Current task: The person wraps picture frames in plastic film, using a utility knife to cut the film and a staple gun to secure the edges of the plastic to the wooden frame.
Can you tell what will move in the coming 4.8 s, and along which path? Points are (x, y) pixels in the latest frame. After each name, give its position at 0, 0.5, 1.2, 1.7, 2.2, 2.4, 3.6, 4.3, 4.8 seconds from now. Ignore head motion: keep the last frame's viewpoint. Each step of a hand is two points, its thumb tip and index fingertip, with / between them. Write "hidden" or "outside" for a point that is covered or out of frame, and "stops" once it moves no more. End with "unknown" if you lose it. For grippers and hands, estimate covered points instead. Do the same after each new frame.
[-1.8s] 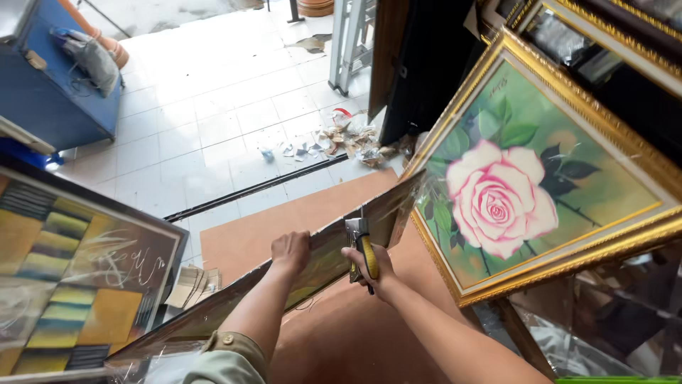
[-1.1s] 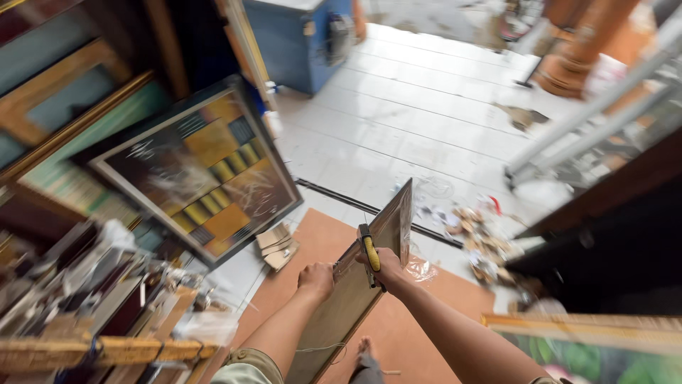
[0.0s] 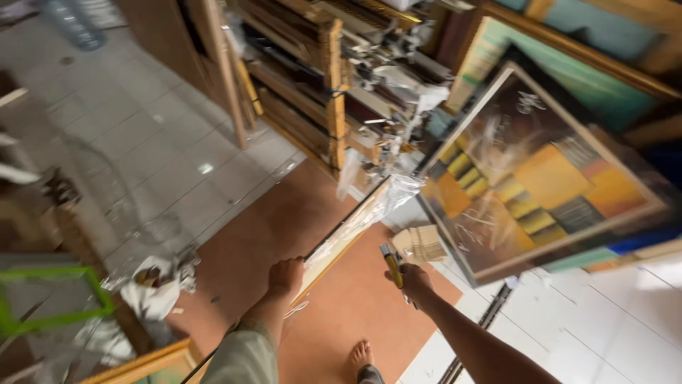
wooden-framed horse painting: (320, 261) (311, 288) (294, 274) (297, 270) (321, 302) (334, 318) (341, 319) (337, 324) (332, 318)
black-handled scissors: hidden (400, 266) (390, 265) (398, 265) (420, 315) stops
clear plastic film sheet: (341, 235) (323, 266) (289, 232) (288, 229) (314, 265) (318, 289) (320, 297) (316, 305) (309, 297)
left hand: (306, 272)/(302, 272) (312, 275)/(306, 270) (297, 242)/(277, 236) (301, 237)/(268, 230) (325, 267)/(308, 256) (334, 284)/(307, 268) (316, 302)/(312, 301) (298, 319)/(299, 320) (288, 314)/(292, 306)
right hand: (379, 277)/(391, 281) (402, 284)/(403, 285) (389, 277)/(396, 280) (404, 272)/(404, 264) (355, 265)/(352, 255) (328, 288)/(312, 286) (328, 296)/(324, 295) (328, 291)/(325, 297) (327, 306)/(323, 296)

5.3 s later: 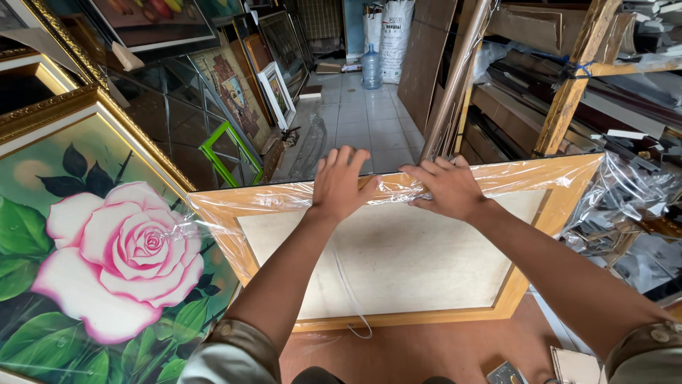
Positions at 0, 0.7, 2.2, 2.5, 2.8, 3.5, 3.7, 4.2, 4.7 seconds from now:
left hand: (385, 181)/(373, 157) (377, 205)/(372, 166) (392, 206)/(374, 202) (384, 209)/(385, 188) (381, 202)/(386, 198) (378, 194)/(375, 199) (376, 194)/(372, 195) (387, 210)/(391, 203) (389, 199)/(388, 200)
right hand: (404, 210)/(395, 169) (404, 203)/(395, 165) (398, 199)/(400, 195) (404, 207)/(404, 189) (410, 194)/(409, 195) (413, 203)/(411, 201) (414, 209)/(416, 206) (410, 204)/(409, 204) (411, 199)/(410, 201)

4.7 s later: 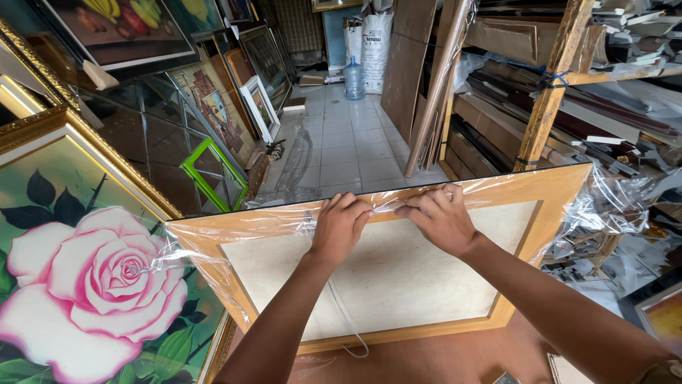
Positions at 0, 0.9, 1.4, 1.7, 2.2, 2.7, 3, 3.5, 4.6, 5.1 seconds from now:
wooden-framed horse painting: (378, 272) (375, 276) (376, 273) (377, 269) (375, 269) (372, 269) (367, 260) (373, 248) (369, 245) (372, 264)
yellow-handled staple gun: (504, 379) (504, 379) (504, 379) (504, 379) (504, 379) (504, 379) (504, 379) (513, 380) (454, 260) (399, 216)
clear plastic film sheet: (384, 207) (385, 215) (386, 211) (385, 209) (384, 206) (381, 203) (398, 200) (391, 188) (399, 184) (383, 198)
left hand: (378, 212)/(377, 213) (379, 221)/(373, 225) (380, 215)/(376, 216) (381, 212)/(373, 213) (380, 211)/(367, 215) (380, 206)/(369, 188) (374, 194)/(365, 195) (378, 186)/(366, 170) (372, 189)/(364, 176) (379, 202)/(372, 190)
right hand: (402, 211)/(400, 213) (398, 220)/(402, 218) (394, 215)/(399, 214) (393, 212)/(397, 211) (391, 210)/(399, 212) (398, 206)/(402, 213) (461, 284)/(469, 285) outside (433, 265)/(428, 270) (390, 236)/(407, 224)

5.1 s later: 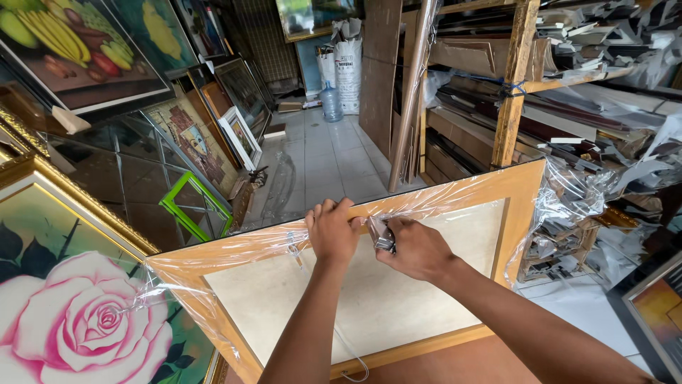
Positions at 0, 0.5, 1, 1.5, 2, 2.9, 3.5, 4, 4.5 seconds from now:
wooden-framed horse painting: (362, 286) (363, 286) (363, 286) (363, 284) (347, 271) (365, 271) (375, 165) (340, 175) (399, 225)
yellow-handled staple gun: (382, 235) (387, 233) (375, 236) (372, 236) (490, 358) outside stops
clear plastic film sheet: (368, 217) (368, 219) (362, 219) (363, 216) (375, 214) (407, 214) (313, 85) (333, 98) (366, 146)
left hand: (364, 221)/(355, 209) (363, 221)/(357, 207) (358, 222)/(362, 203) (357, 220)/(362, 201) (355, 214)/(358, 200) (394, 238)/(377, 208) (298, 176)/(239, 170) (247, 253)/(194, 267) (298, 218)/(257, 186)
right hand: (378, 254)/(394, 240) (377, 249)/(391, 236) (371, 252)/(383, 239) (360, 252)/(374, 235) (469, 341)/(476, 361) (467, 319)/(476, 347) (466, 207)/(481, 217) (474, 155)/(507, 148) (385, 198)/(402, 148)

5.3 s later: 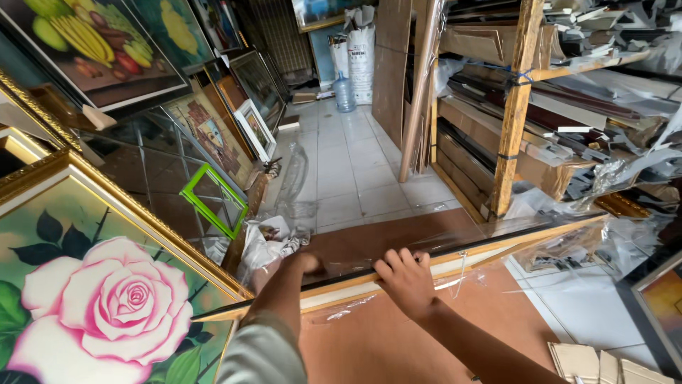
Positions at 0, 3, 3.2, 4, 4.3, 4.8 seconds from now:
wooden-framed horse painting: (400, 275) (382, 315) (382, 315) (376, 316) (376, 317) (387, 297)
clear plastic film sheet: (357, 251) (396, 359) (393, 350) (381, 332) (381, 328) (392, 294)
left hand: (324, 265)/(320, 265) outside outside outside/(391, 366) outside/(394, 368) (385, 329)/(397, 312)
right hand: (373, 275)/(380, 271) outside/(554, 380) outside/(556, 379) (437, 376)/(418, 368) (439, 360)/(421, 374) (443, 299)/(430, 307)

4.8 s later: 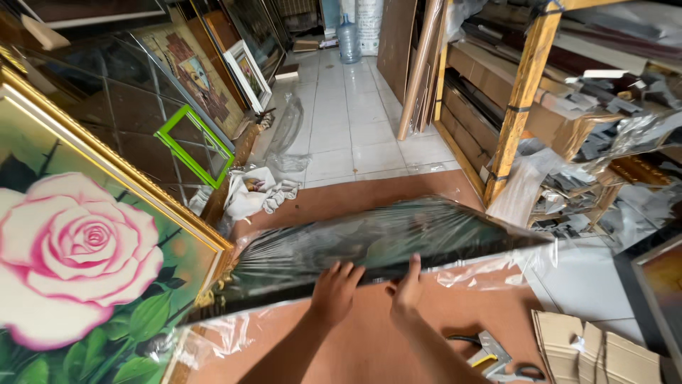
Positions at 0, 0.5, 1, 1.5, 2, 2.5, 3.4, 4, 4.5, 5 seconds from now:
wooden-framed horse painting: (362, 254) (350, 225) (346, 210) (338, 218) (335, 212) (342, 213) (343, 207) (344, 212) (340, 213) (337, 217)
clear plastic film sheet: (368, 251) (360, 153) (350, 141) (336, 147) (343, 147) (347, 147) (329, 144) (336, 151) stops
left hand: (352, 286)/(368, 269) (349, 161)/(358, 137) (331, 179)/(326, 118) (306, 154)/(304, 139) (299, 152)/(307, 154) (312, 175)/(317, 142) (296, 159)/(290, 150) (300, 155)/(301, 168) (321, 176)/(306, 168) (315, 164)/(314, 167)
right hand: (420, 258)/(407, 266) (367, 165)/(375, 134) (366, 139)/(376, 112) (361, 180)/(339, 129) (369, 133)/(374, 140) (369, 146)/(367, 144) (345, 175)/(341, 131) (363, 140)/(353, 149) (350, 170)/(348, 157) (342, 150)/(342, 160)

